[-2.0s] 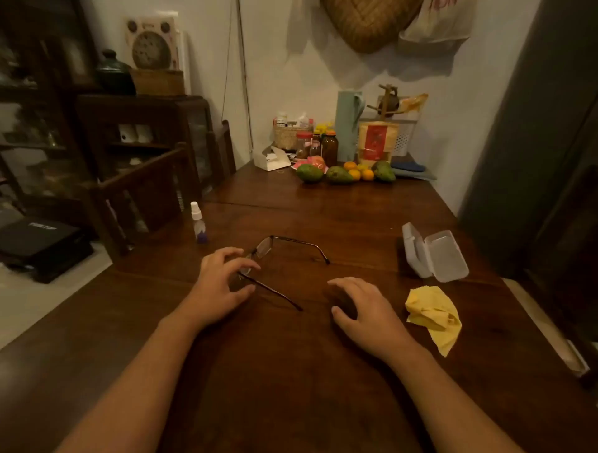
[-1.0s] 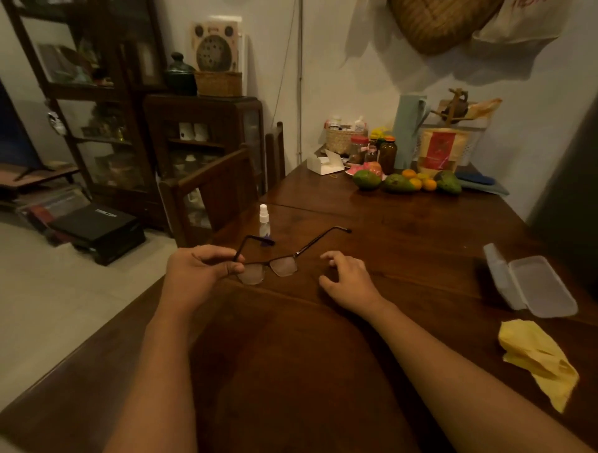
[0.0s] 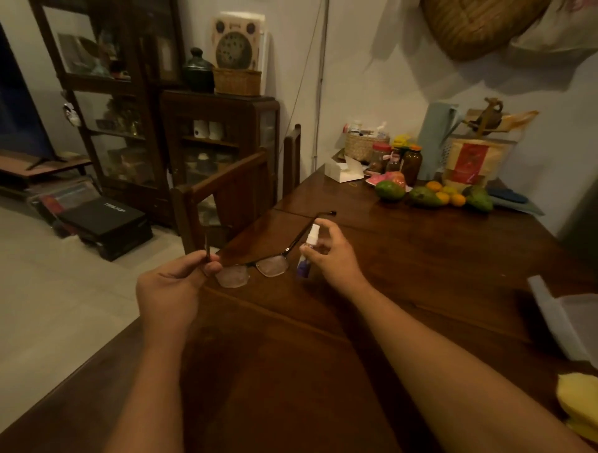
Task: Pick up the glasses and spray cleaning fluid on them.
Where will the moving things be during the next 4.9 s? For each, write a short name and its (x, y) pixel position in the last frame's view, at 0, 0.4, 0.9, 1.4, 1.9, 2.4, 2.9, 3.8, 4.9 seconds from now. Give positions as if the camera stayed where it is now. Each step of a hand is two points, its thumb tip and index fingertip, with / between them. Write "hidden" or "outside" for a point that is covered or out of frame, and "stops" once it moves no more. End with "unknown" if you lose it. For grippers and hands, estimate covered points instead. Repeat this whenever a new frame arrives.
dark-framed eyeglasses: (252, 266) (302, 266) (373, 295) (379, 299) (388, 302) (391, 305) (396, 309) (392, 307) (366, 299)
small spray bottle: (308, 250) (385, 292) (438, 331) (454, 324) (442, 317) (442, 318) (422, 326) (434, 317) (450, 320)
left hand: (214, 263)/(210, 250) (264, 264)/(264, 252) (331, 287)/(336, 279) (339, 287)/(340, 276) (349, 290)/(353, 281) (355, 293)/(355, 280) (364, 296)/(367, 287) (359, 295)/(362, 289) (349, 312)/(362, 308)
right hand: (300, 246)/(310, 221) (372, 280)/(388, 247) (418, 306)/(410, 303) (432, 305)/(438, 281) (415, 312)/(425, 276) (425, 320)/(422, 288) (404, 329)/(396, 291) (417, 324)/(414, 282) (426, 323)/(430, 285)

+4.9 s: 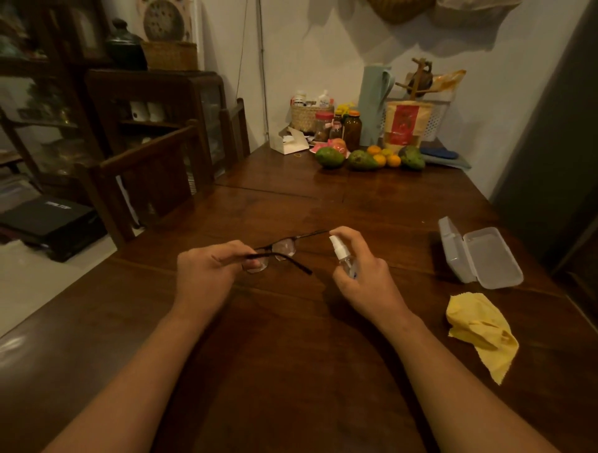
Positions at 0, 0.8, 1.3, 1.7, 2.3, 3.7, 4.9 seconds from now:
dark-framed eyeglasses: (269, 248) (279, 257) (277, 262) (263, 274) (249, 264) (290, 267) (287, 259)
small spray bottle: (346, 258) (326, 265) (317, 276) (332, 270) (341, 271) (329, 277) hidden
left hand: (256, 263)/(261, 255) (234, 261)/(277, 234) (238, 269)/(280, 258) (257, 281)/(268, 269) (248, 274)/(249, 260) (288, 270)/(303, 259) (293, 253)/(295, 262)
right hand: (333, 266)/(328, 229) (314, 273)/(309, 234) (307, 282)/(295, 246) (320, 244)/(313, 273) (327, 230)/(330, 279) (322, 250)/(328, 294) (291, 265)/(308, 307)

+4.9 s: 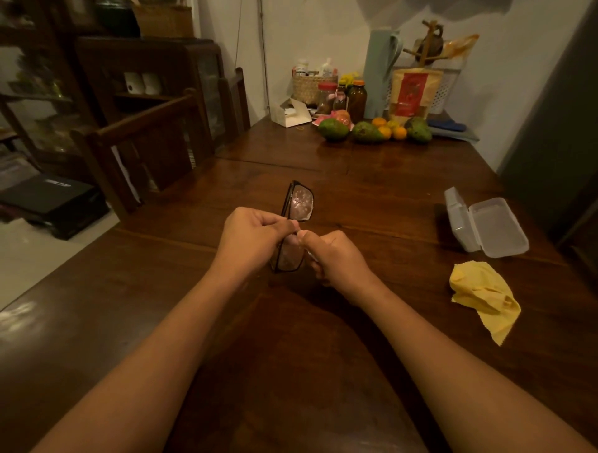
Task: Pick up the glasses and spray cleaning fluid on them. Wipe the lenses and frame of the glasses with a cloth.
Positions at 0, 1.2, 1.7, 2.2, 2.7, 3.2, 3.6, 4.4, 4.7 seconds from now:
dark-framed eyeglasses: (292, 226) (283, 226) (288, 237) (297, 244) (304, 249) (310, 253) (311, 250) (326, 258) (326, 258)
yellow cleaning cloth: (485, 296) (485, 296) (485, 296) (485, 296) (485, 296) (449, 304) (388, 272) (354, 267) (354, 266)
left hand: (298, 220)/(300, 229) (283, 219)/(287, 234) (290, 235)/(292, 246) (297, 242)/(298, 247) (306, 247)/(303, 253) (313, 252)/(312, 254) (312, 248)/(310, 253) (326, 250)/(330, 250) (327, 252)/(331, 252)
right hand: (296, 231)/(313, 273) (349, 211)/(343, 215) (350, 227)/(350, 210) (354, 236)/(370, 207) (423, 271)/(422, 244) (431, 295)/(414, 284) (374, 257)/(366, 230) (360, 264)/(349, 242) (362, 262)/(349, 241)

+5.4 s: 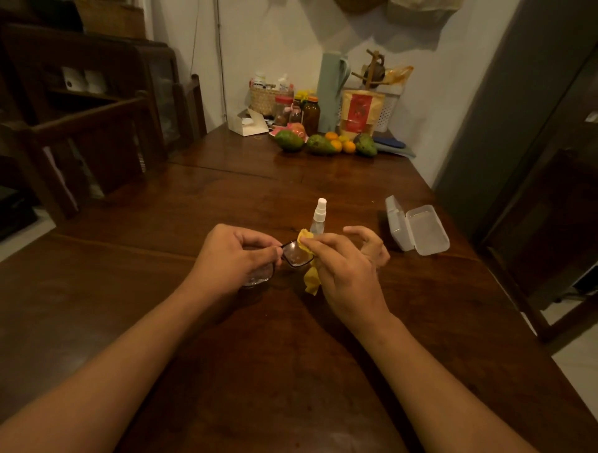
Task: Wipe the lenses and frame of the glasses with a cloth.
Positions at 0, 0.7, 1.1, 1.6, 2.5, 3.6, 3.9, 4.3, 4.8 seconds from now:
right hand: (320, 257)/(308, 236) (317, 259)/(307, 239) (307, 262)/(302, 243) (310, 261)/(297, 245) (324, 258)/(308, 244) (326, 260)/(304, 237) (321, 258)/(301, 238) (323, 258)/(306, 238) (314, 259)/(306, 235)

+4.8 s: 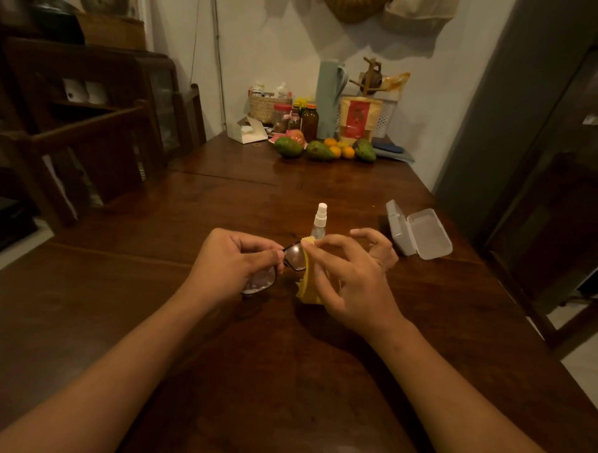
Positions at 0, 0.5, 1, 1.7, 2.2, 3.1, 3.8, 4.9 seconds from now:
yellow cleaning cloth: (308, 275) (304, 270) (299, 266) (305, 278) (311, 281) stops
left hand: (280, 251)/(286, 255) (282, 250)/(285, 253) (282, 250)/(288, 252) (282, 252)/(286, 256) (281, 250)/(285, 253) (278, 251)/(284, 254) (283, 252)/(290, 253) (281, 269)/(287, 255)
right hand: (316, 264)/(307, 240) (309, 275)/(298, 246) (301, 278)/(291, 246) (314, 266)/(306, 240) (324, 264)/(310, 248) (318, 272)/(305, 261) (323, 261)/(313, 246) (322, 264)/(317, 244)

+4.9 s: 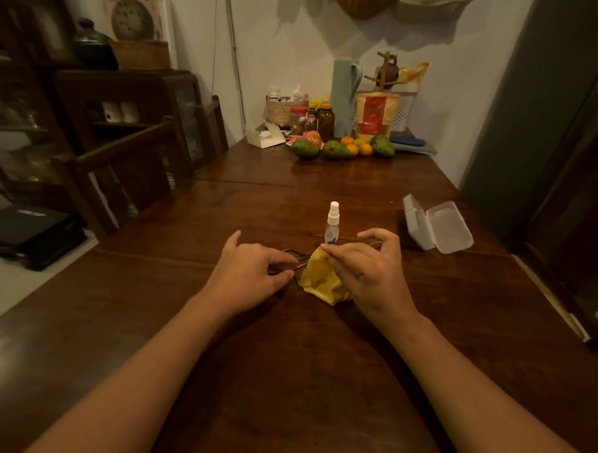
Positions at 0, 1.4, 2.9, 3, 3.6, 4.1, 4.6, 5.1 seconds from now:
dark-framed eyeglasses: (296, 262) (287, 253) (279, 204) (278, 200) (280, 200) (280, 198) (275, 194) (277, 193)
yellow cleaning cloth: (322, 278) (317, 282) (264, 253) (268, 258) (279, 259) (286, 261) (280, 262) (275, 255)
left hand: (295, 266)/(301, 253) (240, 257)/(246, 247) (235, 221)/(239, 213) (235, 221)/(240, 213) (237, 221)/(246, 217) stops
right hand: (334, 260)/(328, 241) (325, 264)/(315, 247) (263, 240)/(252, 215) (278, 238)/(264, 216) (280, 236)/(268, 221) (285, 230)/(272, 213) (284, 229)/(275, 205) (283, 232)/(270, 194)

